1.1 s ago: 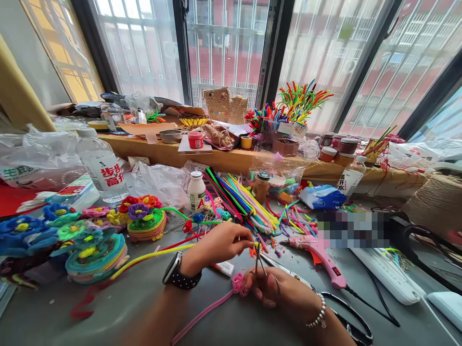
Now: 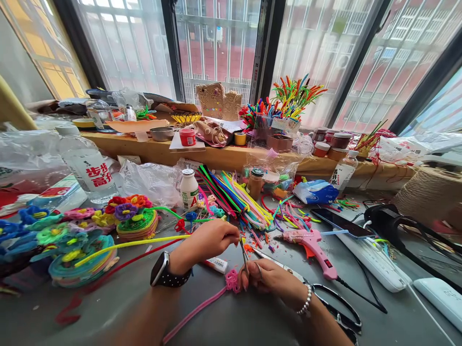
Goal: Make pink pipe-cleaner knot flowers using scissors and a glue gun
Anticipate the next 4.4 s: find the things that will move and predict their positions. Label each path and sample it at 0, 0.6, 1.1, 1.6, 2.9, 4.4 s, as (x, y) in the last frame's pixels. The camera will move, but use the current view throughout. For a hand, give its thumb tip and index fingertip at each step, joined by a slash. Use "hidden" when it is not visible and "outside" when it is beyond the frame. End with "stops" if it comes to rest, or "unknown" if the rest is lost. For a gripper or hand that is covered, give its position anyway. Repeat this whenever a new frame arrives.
long yellow pipe cleaner: (155, 240) (150, 237) (136, 243) (156, 259) stops
small yellow pipe-cleaner ball: hidden hidden hidden (242, 233) (241, 234) (244, 256)
left hand: (237, 238)/(238, 246) (233, 237)/(235, 245) (227, 233)/(225, 238) (245, 237)/(244, 236) (241, 234)/(240, 241) (248, 259)/(242, 269)
right hand: (246, 260)/(246, 294) (236, 263)/(242, 291) (246, 252)/(250, 279) (262, 257)/(263, 287) (257, 269)/(249, 266) (249, 261)/(244, 263)

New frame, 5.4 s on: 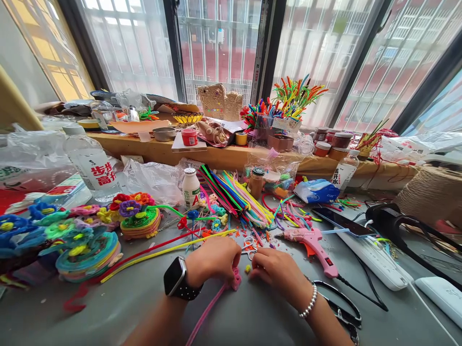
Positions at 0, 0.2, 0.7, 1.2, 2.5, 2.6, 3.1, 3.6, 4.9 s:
pink pipe-cleaner flower with stem: (235, 279) (231, 276) (255, 240) (263, 234) (263, 235) (263, 235) (273, 225) (267, 234) (265, 236)
left hand: (236, 286)/(235, 272) (234, 274)/(232, 269) (257, 235)/(257, 238) (266, 238)/(257, 246) (261, 238)/(260, 245) (260, 237)/(261, 243) (273, 233)/(267, 228) (271, 233)/(268, 236) (270, 239)/(269, 241)
right hand: (253, 272)/(254, 272) (249, 268)/(255, 266) (263, 241)/(259, 252) (273, 238)/(267, 240) (271, 240)/(264, 237) (270, 240)/(263, 236) (277, 229)/(272, 230) (273, 237)/(269, 236) (274, 239)/(268, 237)

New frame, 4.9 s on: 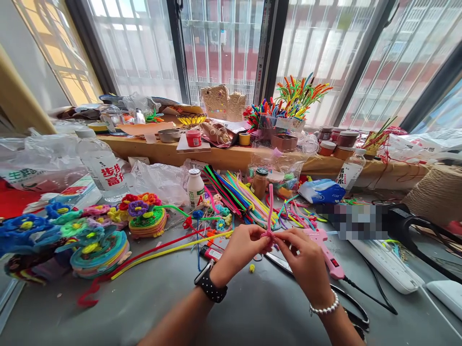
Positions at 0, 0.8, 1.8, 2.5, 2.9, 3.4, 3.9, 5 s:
pink pipe-cleaner flower with stem: (269, 235) (269, 235) (275, 237) (273, 238) (269, 237) (270, 231) (276, 251) (279, 237)
left hand: (275, 239)/(273, 241) (270, 238)/(275, 239) (274, 235)/(280, 238) (280, 238)/(277, 239) (268, 232)/(269, 232) (280, 241)/(282, 241) (280, 268)/(281, 272) (279, 243)/(280, 248)
right hand: (278, 239)/(273, 237) (278, 239)/(273, 234) (283, 240)/(277, 232) (282, 246)/(275, 238) (287, 245)/(280, 241) (279, 249)/(274, 259) (284, 258)/(281, 259) (284, 242)/(282, 244)

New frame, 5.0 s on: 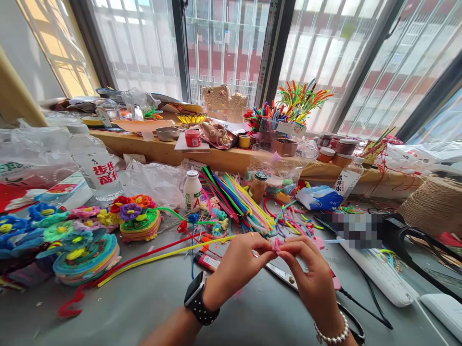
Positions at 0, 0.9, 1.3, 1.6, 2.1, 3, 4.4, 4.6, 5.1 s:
pink pipe-cleaner flower with stem: (276, 246) (277, 255) (279, 251) (277, 244) (273, 241) (274, 257) (271, 247) stops
left hand: (277, 253)/(277, 258) (280, 268)/(274, 275) (284, 261)/(278, 268) (273, 246)/(276, 249) (269, 245)/(269, 260) (272, 250)/(278, 255) (273, 248)/(280, 242) (276, 249)/(282, 243) (272, 250)/(280, 246)
right hand: (282, 252)/(280, 254) (284, 257)/(284, 260) (286, 253)/(286, 257) (291, 251)/(291, 243) (282, 256)/(283, 241) (284, 257)/(280, 251) (284, 254)/(276, 244) (285, 253)/(278, 244) (283, 253)/(279, 248)

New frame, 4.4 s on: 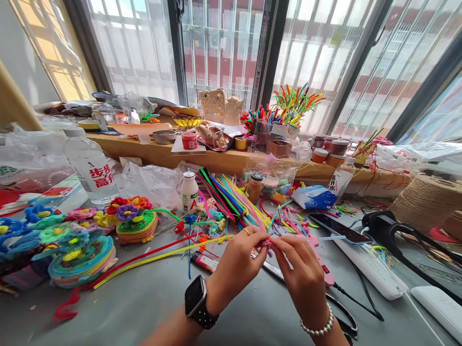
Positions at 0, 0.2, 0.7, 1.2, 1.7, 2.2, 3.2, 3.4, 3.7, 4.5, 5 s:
pink pipe-cleaner flower with stem: (267, 244) (270, 244) (271, 245) (270, 245) (269, 242) (268, 239) (271, 247) (271, 246) (262, 238) (237, 223) (260, 242)
small yellow pipe-cleaner ball: (250, 271) (250, 271) (250, 271) (250, 271) (250, 271) (250, 271) (250, 271) (250, 271) (250, 271) (250, 254) (250, 259)
left hand: (268, 246)/(275, 240) (272, 246)/(277, 240) (268, 247)/(275, 244) (269, 247)/(275, 246) (269, 242)/(273, 241) (271, 240)/(272, 232) (269, 237)/(259, 227) (269, 238)/(263, 233) (258, 229)/(261, 228) (234, 214)/(235, 216) (259, 229)/(262, 231)
right hand: (279, 251)/(272, 242) (280, 250)/(274, 242) (279, 250)/(274, 246) (279, 250)/(275, 247) (278, 249)/(275, 245) (277, 248)/(274, 247) (278, 247)/(277, 241) (283, 248)/(279, 246) (275, 250)/(276, 240) (256, 259)/(252, 261) (268, 250)/(262, 252)

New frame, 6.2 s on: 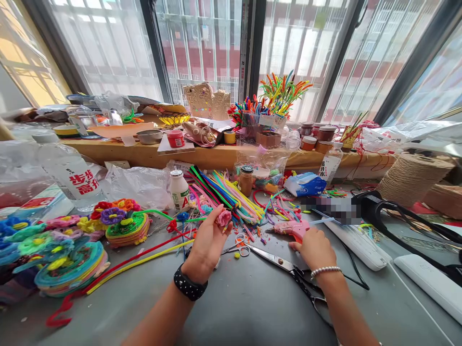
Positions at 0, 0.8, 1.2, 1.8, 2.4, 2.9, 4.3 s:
pink pipe-cleaner flower with stem: (224, 218) (220, 216) (219, 215) (220, 211) (244, 218) stops
pink glue gun: (295, 230) (293, 216) (293, 214) (302, 205) (300, 206) (295, 209) (291, 209)
left hand: (222, 209)/(222, 210) (219, 208)/(217, 210) (217, 208)/(216, 207) (214, 202)/(215, 204) (238, 215)/(240, 213) stops
right hand: (294, 243)/(307, 235) (297, 228)/(304, 220) (300, 226)/(303, 214) (299, 215)/(305, 215) (295, 219)/(307, 211) (293, 222)/(302, 211) (292, 221)/(299, 210)

